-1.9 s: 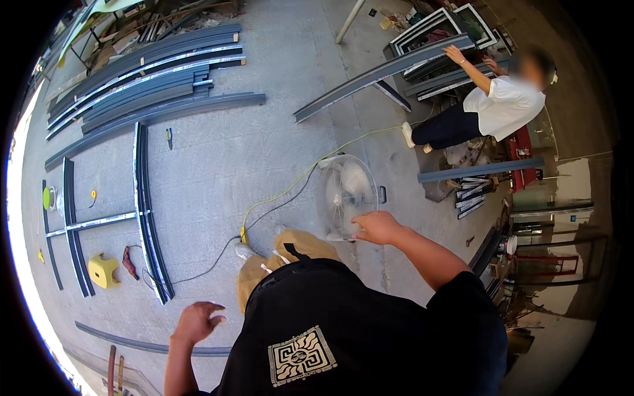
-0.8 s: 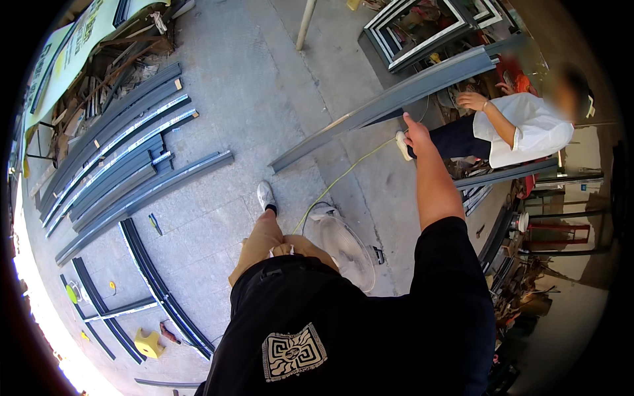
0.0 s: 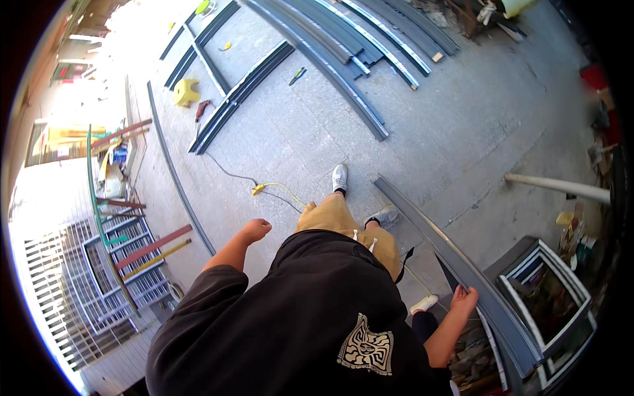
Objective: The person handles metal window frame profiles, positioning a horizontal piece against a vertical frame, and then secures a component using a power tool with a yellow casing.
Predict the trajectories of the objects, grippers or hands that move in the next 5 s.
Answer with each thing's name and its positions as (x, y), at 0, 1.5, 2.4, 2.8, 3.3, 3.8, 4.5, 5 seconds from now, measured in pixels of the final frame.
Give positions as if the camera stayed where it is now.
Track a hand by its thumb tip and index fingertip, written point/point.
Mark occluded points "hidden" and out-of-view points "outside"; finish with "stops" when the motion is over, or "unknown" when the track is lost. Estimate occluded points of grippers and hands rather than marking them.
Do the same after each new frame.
T-shaped gray metal window frame profile: (451, 257) (311, 197) (317, 198) (326, 201) (339, 194) stops
left hand: (270, 225)/(268, 222) (256, 221)/(262, 213) (264, 220)/(266, 214) (263, 215)/(269, 208) (264, 195)/(272, 191) (262, 193)/(270, 189) stops
right hand: (470, 282)/(466, 279) (375, 151)/(367, 134) (389, 155)/(382, 145) (407, 170)/(401, 163) (421, 189)/(416, 193) (421, 191)/(415, 196) stops

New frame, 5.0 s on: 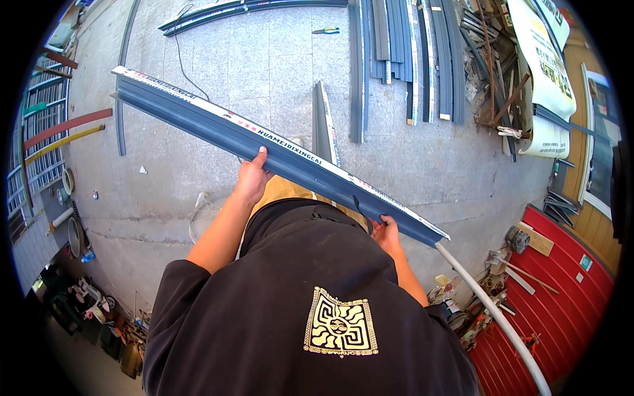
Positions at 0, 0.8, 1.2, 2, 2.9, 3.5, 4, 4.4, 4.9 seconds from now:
T-shaped gray metal window frame profile: (318, 173) (318, 174) (320, 173) (318, 175) (323, 174) (322, 168) (321, 163) (322, 162) (314, 155)
left hand: (263, 146)/(270, 144) (264, 145)/(271, 144) (265, 142)/(272, 140) (264, 140)/(270, 138) (277, 150)/(283, 148) (272, 140)/(278, 139) (265, 137)/(269, 134) (256, 141)/(261, 137) (246, 144)/(255, 139)
right hand: (381, 214)/(372, 214) (382, 216)/(372, 216) (381, 215)/(371, 215) (379, 214)/(369, 214) (386, 221)/(377, 221) (386, 214)/(376, 214) (389, 202)/(379, 200) (396, 192)/(389, 188) (393, 180)/(388, 176)

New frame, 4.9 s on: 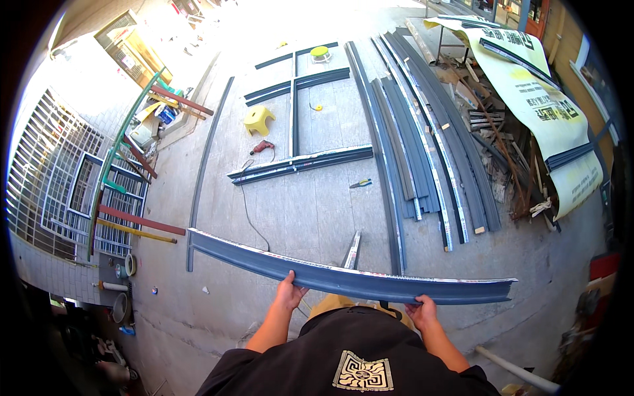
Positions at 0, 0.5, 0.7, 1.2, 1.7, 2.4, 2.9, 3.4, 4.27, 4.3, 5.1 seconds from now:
T-shaped gray metal window frame profile: (345, 281) (340, 271) (340, 271) (343, 275) (336, 284) (339, 272) (316, 192) (313, 161) (296, 267) (291, 268) (214, 248)
left hand: (292, 270)/(300, 269) (288, 255)/(295, 254) (288, 253)/(295, 252) (302, 259)/(310, 259) (298, 272)/(308, 273) (306, 254)/(310, 252) (306, 181)/(301, 174) (325, 173)/(313, 156) (341, 245)/(340, 225) (332, 249)/(333, 228) (216, 242)/(214, 224)
right hand: (419, 296)/(415, 294) (415, 289)/(411, 288) (412, 294)/(408, 292) (412, 300)/(406, 299) (408, 300)/(402, 302) (410, 294)/(401, 300) (393, 260)/(372, 275) (336, 237)/(350, 214) (292, 281)/(295, 275) (288, 282)/(290, 276) (220, 253)/(220, 253)

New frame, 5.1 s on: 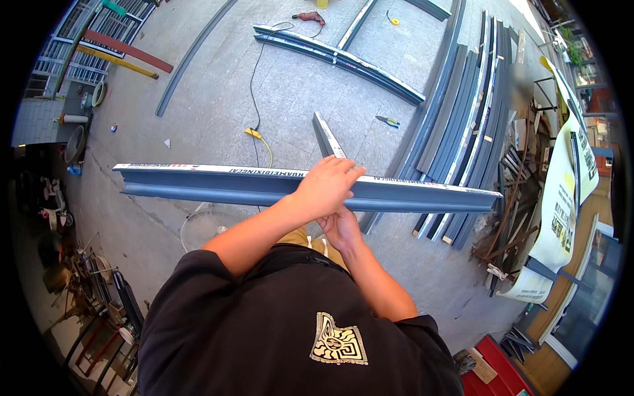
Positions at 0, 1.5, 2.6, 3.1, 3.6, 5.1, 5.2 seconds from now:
T-shaped gray metal window frame profile: (332, 191) (262, 103) (228, 115) (218, 103) (221, 101) (197, 129) (200, 126)
left hand: (350, 194)/(362, 170) (237, 93)/(236, 90) (208, 105)/(203, 102) (202, 94)/(196, 90) (205, 92)/(199, 89) (183, 123)/(178, 120) (186, 121)/(181, 118)
right hand: (331, 197)/(325, 192) (308, 90)/(319, 97) (272, 97)/(287, 107) (260, 84)/(275, 94) (263, 80)/(280, 92) (232, 102)/(249, 109) (236, 101)/(252, 108)

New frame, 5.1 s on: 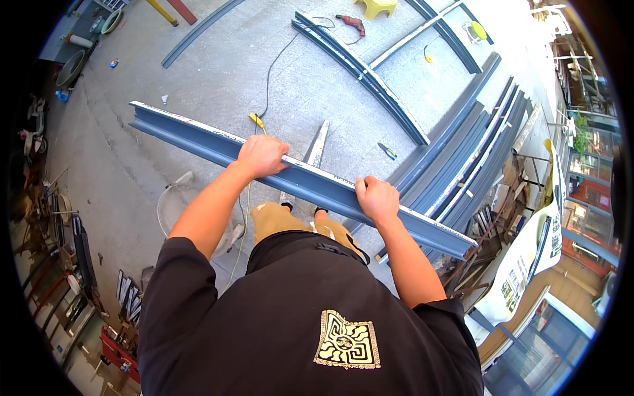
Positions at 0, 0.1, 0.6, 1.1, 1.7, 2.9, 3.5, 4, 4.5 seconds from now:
T-shaped gray metal window frame profile: (305, 182) (309, 180) (323, 173) (328, 175) (325, 179) (366, 207) (376, 221) (409, 204) (391, 231)
left hand: (284, 163)/(277, 156) (287, 161)/(281, 154) (301, 153)/(297, 147) (307, 153)/(304, 146) (303, 156)/(299, 147) (345, 186)/(338, 177) (358, 201)/(354, 192) (404, 183)/(398, 171) (383, 210)/(381, 200)
right hand: (360, 178)/(369, 189) (362, 177)/(371, 188) (372, 173)/(379, 183) (378, 176)/(382, 187) (378, 179)/(383, 190) (411, 210)/(412, 217) (421, 219)/(424, 226) (445, 213)/(442, 221) (424, 239)/(422, 246)

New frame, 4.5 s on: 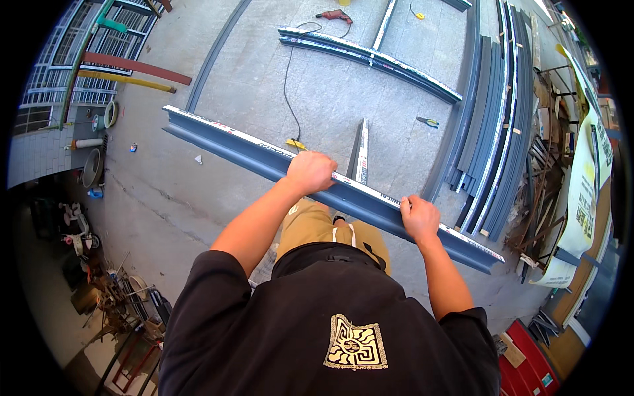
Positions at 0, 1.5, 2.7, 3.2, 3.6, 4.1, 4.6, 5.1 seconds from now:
T-shaped gray metal window frame profile: (355, 200) (346, 256) (394, 262) (401, 266) (398, 265) (348, 249) (334, 227) (323, 204)
yellow power strip with cords: (295, 144) (295, 144) (295, 144) (292, 171) (276, 184) (267, 191) (272, 187) (275, 172)
left hand: (333, 180)/(326, 171) (325, 244)/(332, 240) (319, 169)/(311, 170) (295, 180)/(297, 181) (281, 198)/(282, 199) (278, 207)/(278, 205) (280, 198)/(280, 197) (282, 180)/(283, 178)
right hand: (406, 196)/(411, 205) (351, 224)/(358, 219) (415, 239)/(426, 237) (426, 245)/(437, 243) (416, 245)/(432, 244) (357, 225)/(374, 220) (339, 203)/(355, 196) (327, 182)/(344, 174)

